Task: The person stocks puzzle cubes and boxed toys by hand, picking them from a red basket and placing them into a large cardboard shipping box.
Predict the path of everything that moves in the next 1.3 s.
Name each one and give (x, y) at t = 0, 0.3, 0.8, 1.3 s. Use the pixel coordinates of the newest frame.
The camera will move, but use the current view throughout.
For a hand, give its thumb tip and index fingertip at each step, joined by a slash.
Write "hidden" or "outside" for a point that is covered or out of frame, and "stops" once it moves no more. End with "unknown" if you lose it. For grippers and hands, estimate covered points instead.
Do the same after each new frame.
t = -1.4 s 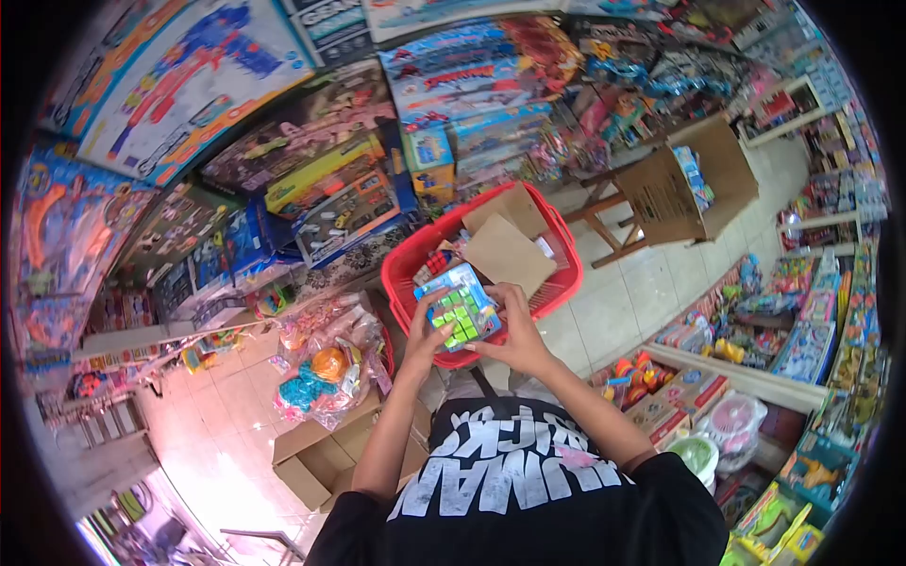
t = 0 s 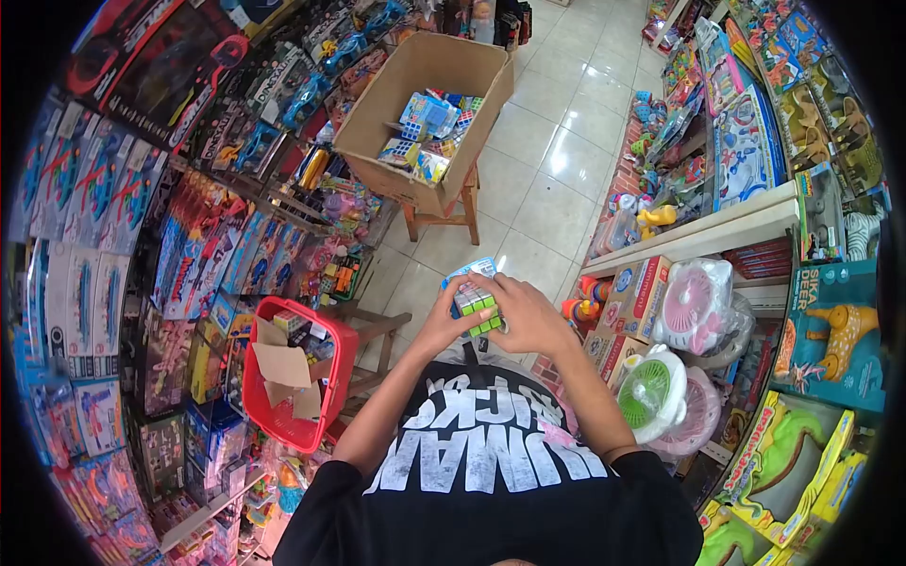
puzzle cube in blue blister pack: (476, 280) (484, 201) (477, 101) (451, 40)
puzzle cube in clear wrapper: (477, 310) (465, 226) (462, 121) (407, 89)
left hand: (485, 310)/(474, 278) (473, 222)/(473, 201) (447, 116)/(458, 111) (393, 89)/(403, 88)
right hand: (496, 326)/(479, 273) (497, 243)/(495, 187) (483, 126)/(490, 91) (465, 48)/(454, 29)

